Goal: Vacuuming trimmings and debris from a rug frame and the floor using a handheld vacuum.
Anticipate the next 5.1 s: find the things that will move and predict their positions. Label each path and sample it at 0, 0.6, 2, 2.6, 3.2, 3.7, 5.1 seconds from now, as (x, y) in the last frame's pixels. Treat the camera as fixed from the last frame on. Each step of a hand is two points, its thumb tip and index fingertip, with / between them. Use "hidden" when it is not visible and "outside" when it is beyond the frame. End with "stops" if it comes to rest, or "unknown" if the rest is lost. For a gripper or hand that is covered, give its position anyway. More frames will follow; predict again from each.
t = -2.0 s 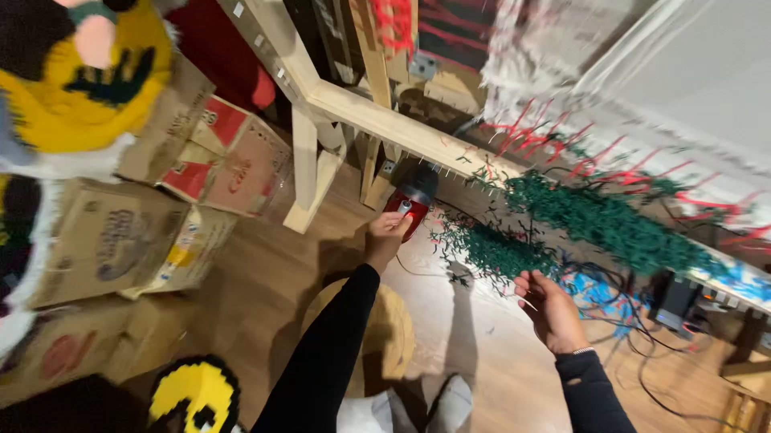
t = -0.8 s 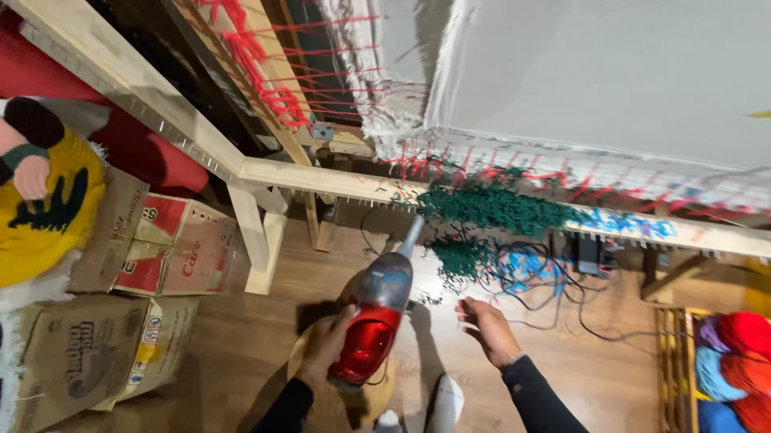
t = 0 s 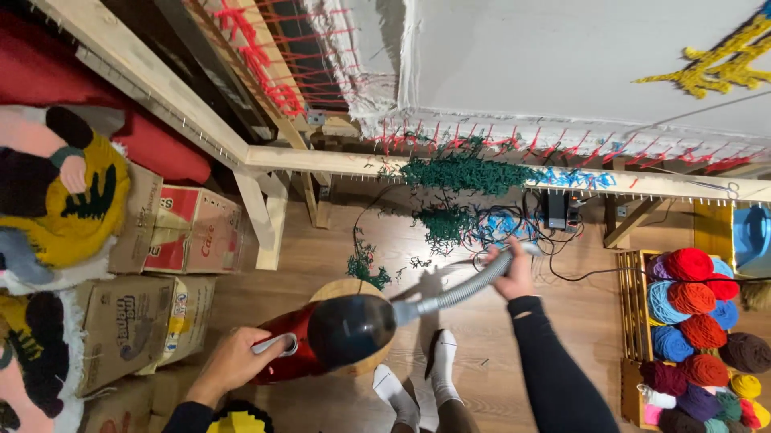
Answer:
red handheld vacuum body: (284, 345) (334, 287) (443, 213) (418, 218) (398, 214) (381, 208) (317, 241)
translucent dust canister with gray hose: (352, 328) (391, 293) (490, 228) (465, 227) (444, 222) (425, 224) (374, 254)
left hand: (287, 337)/(277, 354) (348, 287)/(319, 286) (461, 210)/(429, 212) (435, 219)/(404, 219) (415, 211)/(384, 220) (402, 207)/(377, 211) (330, 230)/(307, 238)
right hand: (517, 237)/(497, 245) (648, 215)/(647, 217) (708, 202)/(704, 209) (664, 197)/(658, 210) (582, 189)/(578, 199) (524, 182)/(523, 193) (425, 171)/(434, 192)

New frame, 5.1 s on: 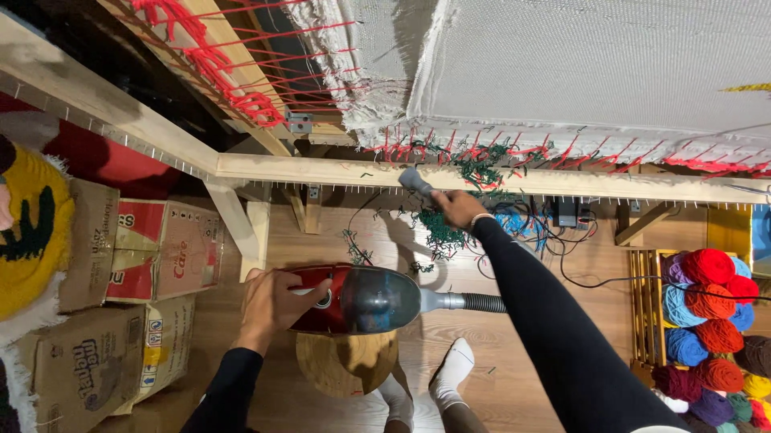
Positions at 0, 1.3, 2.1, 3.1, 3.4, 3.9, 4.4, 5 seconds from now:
red handheld vacuum body: (313, 298) (322, 298) (327, 306) (455, 360) (466, 387) (455, 390) (457, 407) (410, 389)
translucent dust canister with gray hose: (379, 300) (384, 293) (394, 264) (505, 290) (515, 306) (509, 311) (500, 348) (469, 350)
left hand: (328, 287)/(301, 293) (332, 284)/(304, 301) (318, 269)/(318, 286) (430, 308)/(420, 328) (431, 328)/(432, 347) (422, 343)/(416, 375) (454, 403)/(428, 380) (406, 396)/(400, 333)
right hand: (432, 193)/(442, 213) (501, 216)/(512, 211) (623, 310)/(596, 314) (564, 376)/(532, 364) (537, 389)/(514, 383) (533, 350)/(502, 341) (540, 327)/(514, 309) (509, 332)/(487, 317)

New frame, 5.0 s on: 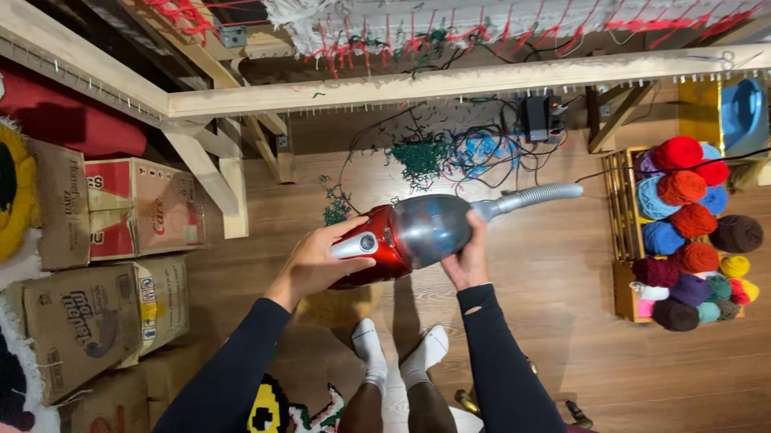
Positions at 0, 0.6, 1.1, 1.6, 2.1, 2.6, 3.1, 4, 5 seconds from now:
red handheld vacuum body: (365, 247) (335, 251) (337, 248) (339, 248) (397, 263) hidden hidden hidden hidden
translucent dust canister with gray hose: (432, 227) (472, 215) (472, 238) (533, 257) (626, 278) outside outside outside outside
black pleated vacuum filter: hidden (459, 215) (452, 236) (514, 251) (596, 265) hidden hidden outside outside
left hand: (369, 263)/(362, 216) (337, 266)/(325, 248) (335, 261)/(327, 252) (332, 260)/(321, 238) (538, 205)/(529, 190) outside outside outside outside
right hand: (473, 211)/(453, 204) (510, 211)/(487, 198) (508, 227)/(486, 221) (583, 253)/(557, 240) (705, 283)/(670, 263) outside outside outside outside

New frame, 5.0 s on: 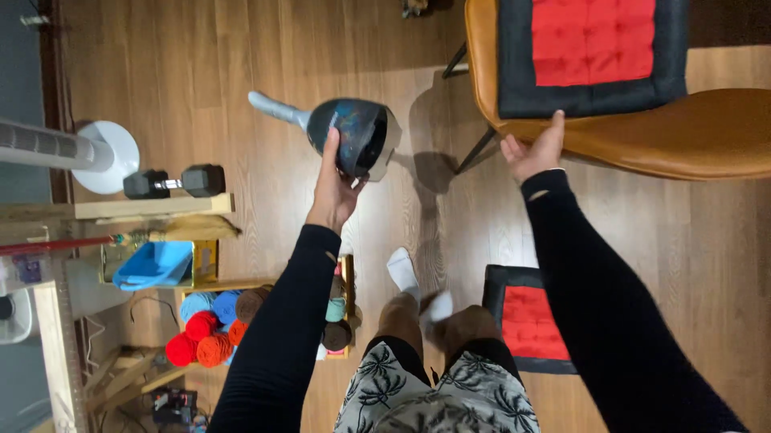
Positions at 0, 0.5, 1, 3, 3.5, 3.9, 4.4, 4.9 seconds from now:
translucent dust canister with gray hose: (352, 137) (376, 71) (344, 91) (337, 55) (315, 99) (323, 166) (307, 208) (308, 198)
black pleated vacuum filter: (375, 141) (396, 75) (363, 93) (349, 46) (327, 89) hidden hidden hidden
tan chair with red and black cushion: (602, 102) (622, 88) (653, 112) hidden hidden hidden hidden hidden
blue trash bag: hidden hidden outside outside outside (417, 44) (360, 145) (355, 158)
left hand: (331, 137)/(350, 140) (364, 67)/(369, 81) (332, 86)/(338, 101) (339, 49)/(333, 65) (317, 96)/(312, 111) (320, 174)/(319, 178) (306, 221)/(306, 217) (306, 209)/(304, 205)
right hand: (558, 107)/(530, 126) (640, 97)/(624, 100) (748, 122)/(731, 123) unknown

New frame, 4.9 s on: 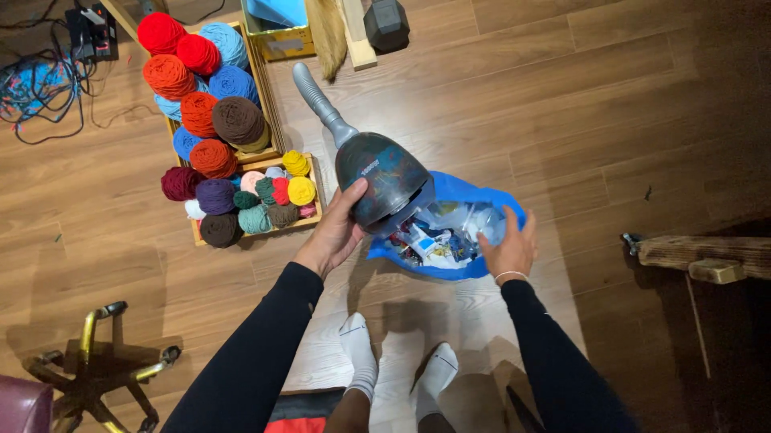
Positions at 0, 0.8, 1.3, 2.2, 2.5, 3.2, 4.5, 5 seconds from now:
translucent dust canister with gray hose: (382, 180) (418, 187) (407, 203) (410, 204) (401, 200) (394, 203) (370, 190) (364, 180)
black pleated vacuum filter: hidden hidden hidden (447, 212) (451, 218) (464, 237) (454, 230) (457, 229)
blue trash bag: (452, 229) (434, 227) stops
left hand: (360, 183)/(372, 170) (422, 201)/(409, 179) (405, 201)/(392, 192) (397, 193)/(399, 199) (396, 196)/(392, 194) (402, 209)/(378, 198) (367, 192)/(356, 186) (352, 181)/(358, 176)
right hand: (482, 236)/(506, 207) (462, 182)/(438, 175) (450, 206)/(431, 202) (446, 217)/(443, 212) (462, 214)/(447, 219) (475, 228)/(470, 243) (476, 222)/(470, 229) (464, 225)/(454, 237)

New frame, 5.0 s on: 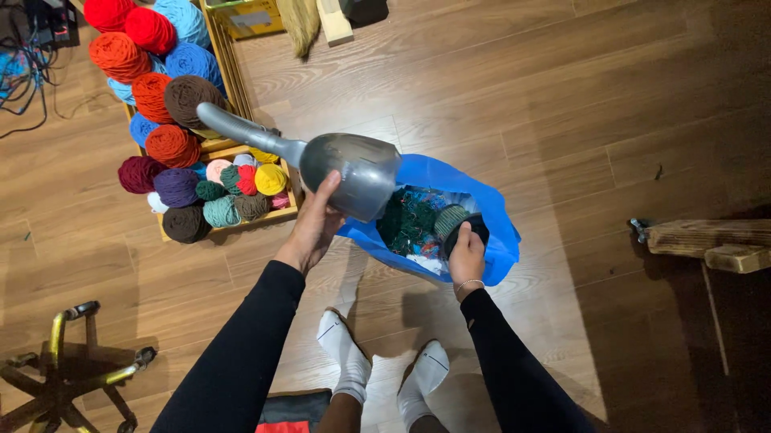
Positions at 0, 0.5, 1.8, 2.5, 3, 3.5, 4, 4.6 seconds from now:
translucent dust canister with gray hose: (349, 174) (358, 173) (421, 225) hidden hidden hidden hidden hidden
black pleated vacuum filter: (459, 227) (449, 236) (452, 262) hidden hidden hidden hidden hidden
left hand: (333, 176)/(343, 169) (337, 174)/(359, 175) (375, 235)/(404, 201) unknown
right hand: (467, 223)/(455, 236) (478, 228)/(457, 244) (501, 233)/(460, 262) unknown

